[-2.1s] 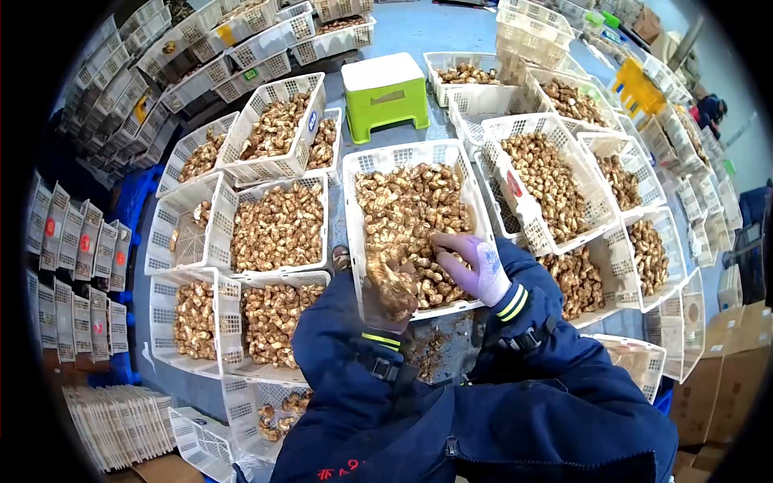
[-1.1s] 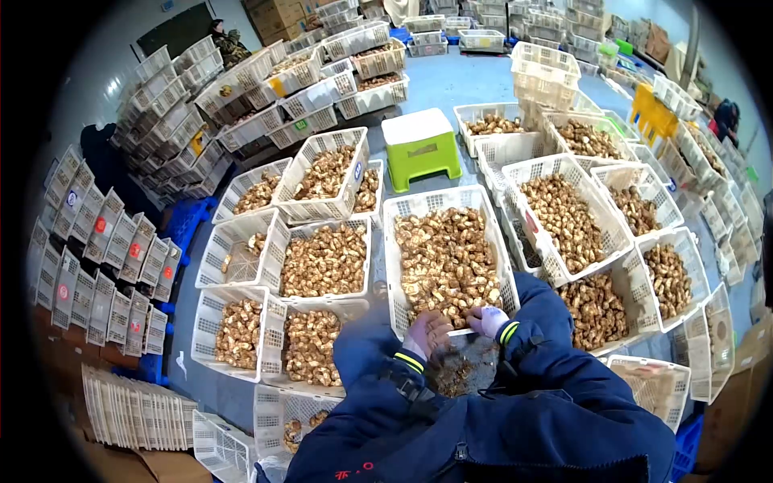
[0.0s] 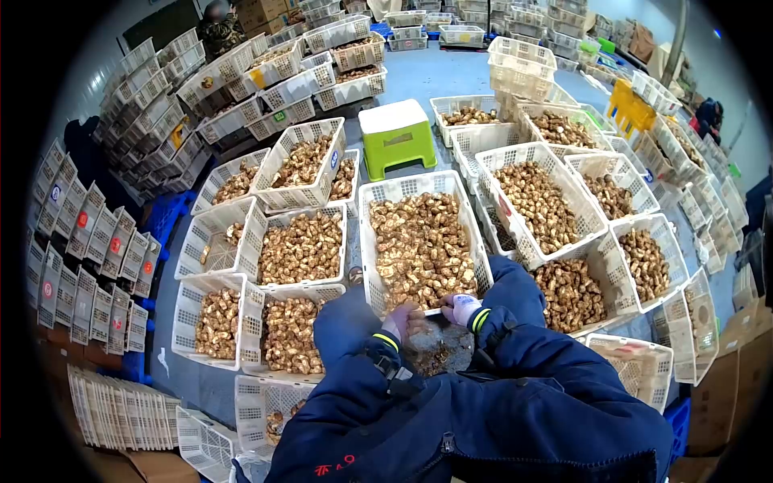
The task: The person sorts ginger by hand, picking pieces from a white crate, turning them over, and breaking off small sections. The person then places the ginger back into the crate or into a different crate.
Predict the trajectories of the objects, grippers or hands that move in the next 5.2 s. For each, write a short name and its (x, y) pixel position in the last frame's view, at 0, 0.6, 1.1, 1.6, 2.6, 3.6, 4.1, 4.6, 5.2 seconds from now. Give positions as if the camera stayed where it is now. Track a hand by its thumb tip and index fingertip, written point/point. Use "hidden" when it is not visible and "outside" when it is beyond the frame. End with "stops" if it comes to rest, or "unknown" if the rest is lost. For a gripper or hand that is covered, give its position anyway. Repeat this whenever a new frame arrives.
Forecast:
left hand: (414, 302)/(418, 306) (414, 302)/(419, 306) (415, 302)/(418, 306) (415, 302)/(419, 306) (415, 302)/(420, 304) (415, 302)/(420, 304) (376, 266)/(386, 265) (376, 252)/(376, 252) (355, 248)/(366, 243)
right hand: (441, 310)/(443, 303) (442, 309)/(442, 304) (442, 310)/(442, 305) (442, 310)/(442, 304) (442, 310)/(442, 304) (442, 310)/(443, 304) (442, 313)/(444, 308) (458, 232)/(464, 220) (479, 215)/(475, 217)

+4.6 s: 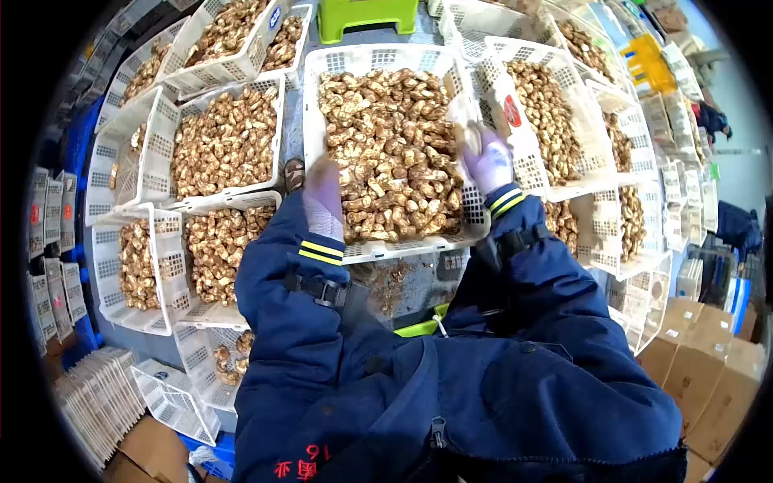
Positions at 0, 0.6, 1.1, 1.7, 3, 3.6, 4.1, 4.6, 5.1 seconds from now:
long pale ginger piece: hidden hidden hidden hidden (415, 183) (404, 184) (570, 196) hidden hidden
pale ginger piece: hidden hidden hidden hidden hidden hidden hidden (441, 166) (417, 196)
left hand: (330, 164)/(329, 161) (296, 155)/(313, 145) (296, 187)/(312, 177) (304, 164)/(312, 158) (397, 179)/(406, 163) (364, 167)/(383, 173) (376, 178)/(384, 184) (381, 174)/(391, 174) (410, 192)/(416, 181)
right hand: (460, 146)/(470, 128) (492, 126)/(484, 126) (499, 144)/(492, 139) (495, 141)/(489, 138) (439, 179)/(412, 189) (415, 195)/(402, 188) (538, 192)/(517, 175) (452, 172)/(444, 169) (430, 221)/(422, 221)

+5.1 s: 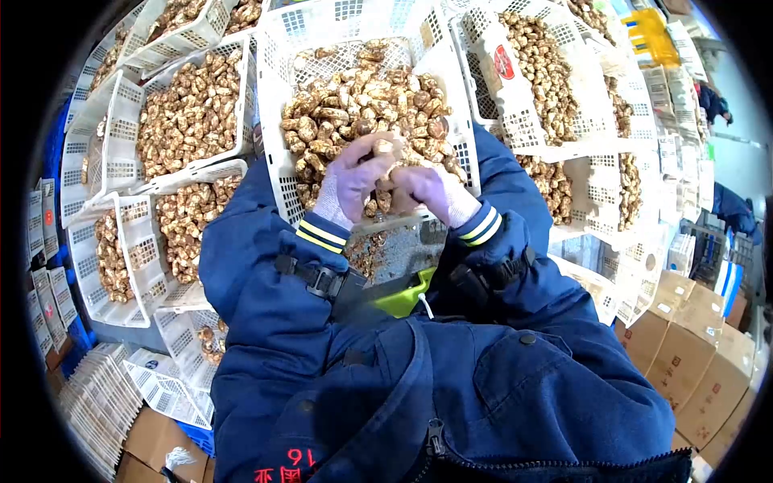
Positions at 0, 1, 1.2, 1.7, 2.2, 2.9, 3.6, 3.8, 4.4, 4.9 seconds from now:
brown-tipped ginger piece: hidden hidden hidden (370, 127) (379, 151) hidden hidden hidden hidden hidden
knobby ginger piece: hidden hidden hidden hidden hidden (380, 144) (381, 157) (349, 165) (228, 360) hidden
left hand: (379, 150)/(388, 137) (312, 139)/(312, 116) (308, 141)/(313, 126) (343, 124)/(360, 119) (333, 119)/(351, 127) (355, 125)/(376, 144) (369, 150)/(387, 143) (349, 161)/(353, 158) (225, 370)/(241, 367) (151, 292)/(123, 262)
right hand: (405, 183)/(396, 183) (434, 180)/(437, 165) (434, 171)/(437, 163) (385, 157)/(382, 138) (385, 161)/(397, 151) (406, 166)/(405, 124) (410, 155)/(408, 147) (401, 160)/(398, 142) (394, 179)/(388, 171) (429, 168)/(430, 164)

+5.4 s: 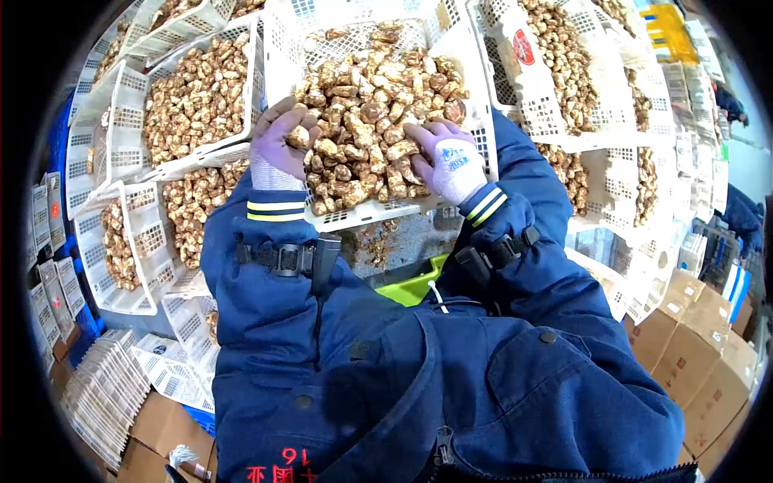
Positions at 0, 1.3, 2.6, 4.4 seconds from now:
small bunch of pale ginger pieces: (300, 136) (333, 139) hidden (364, 154)
left hand: (300, 117)/(298, 102) (314, 107)/(338, 90) (393, 181)/(394, 135) (369, 130)/(370, 113)
right hand: (419, 156)/(414, 131) (391, 110)/(393, 95) (394, 90)/(380, 87) (408, 93)/(406, 102)

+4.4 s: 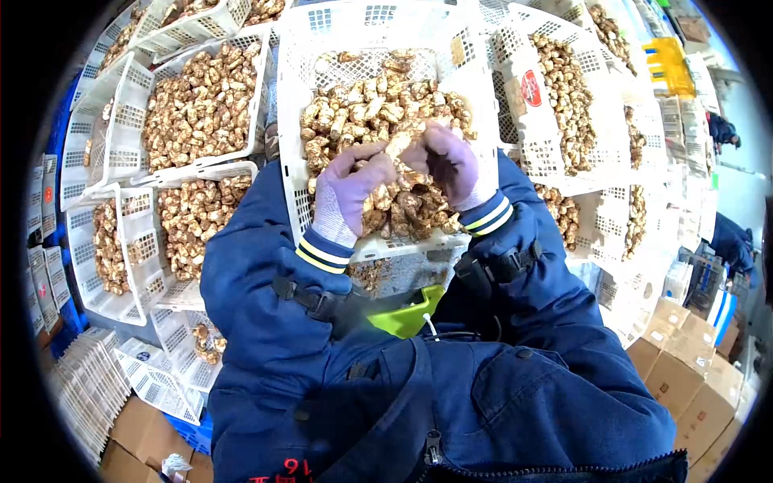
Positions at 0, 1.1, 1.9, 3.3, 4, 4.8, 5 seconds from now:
small bunch of pale ginger pieces: (377, 196) (356, 189) (296, 179) (342, 193) (320, 185) (360, 191) (360, 190)
pale ginger piece: (402, 140) (539, 180) hidden hidden hidden hidden hidden
left hand: (384, 172)/(386, 154) (359, 168)/(373, 147) (302, 159)/(302, 128) (358, 180)/(372, 150) (338, 180)/(331, 132) (322, 138)/(383, 144) (318, 138)/(385, 142)
right hand: (427, 138)/(423, 147) (558, 172)/(539, 169) (465, 136)/(458, 117) (457, 163)/(448, 153) (367, 236)/(355, 222) (457, 184)/(432, 172) (475, 185)/(440, 166)

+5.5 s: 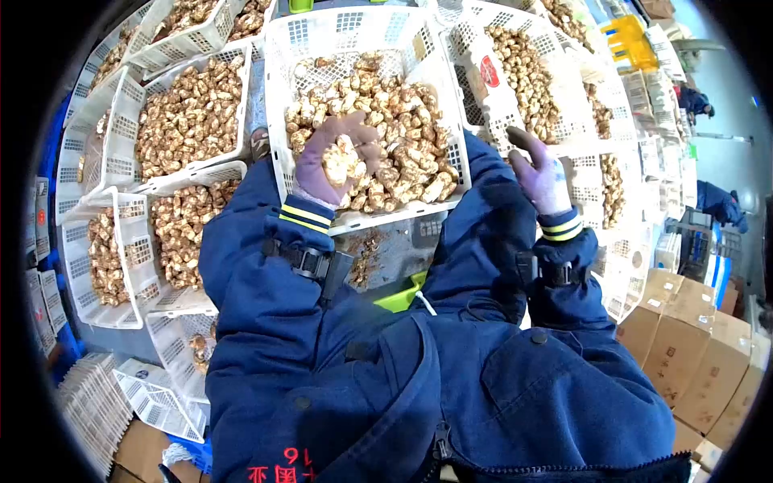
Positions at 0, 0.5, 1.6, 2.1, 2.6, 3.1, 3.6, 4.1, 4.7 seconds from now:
thick brown ginger piece: hidden hidden hidden (346, 119) (356, 129) (353, 124) (312, 145) hidden hidden
slender ginger piece: hidden hidden hidden hidden (417, 148) (444, 134) (432, 134) hidden hidden
left hand: (323, 123)/(358, 113) (125, 203)/(115, 181) (377, 162)/(383, 165) (343, 134)/(358, 123) (351, 148)/(356, 129) (332, 139)/(334, 115) (294, 124)/(317, 109) (327, 149)/(340, 137) (318, 133)/(327, 125)
right hand: (513, 155)/(511, 134) (454, 187)/(445, 172) (427, 143)/(417, 120) (413, 160)/(409, 137) (421, 154)/(416, 139) (460, 130)/(440, 126) (444, 139)/(431, 125) (440, 140)/(421, 146) (393, 134)/(390, 114)

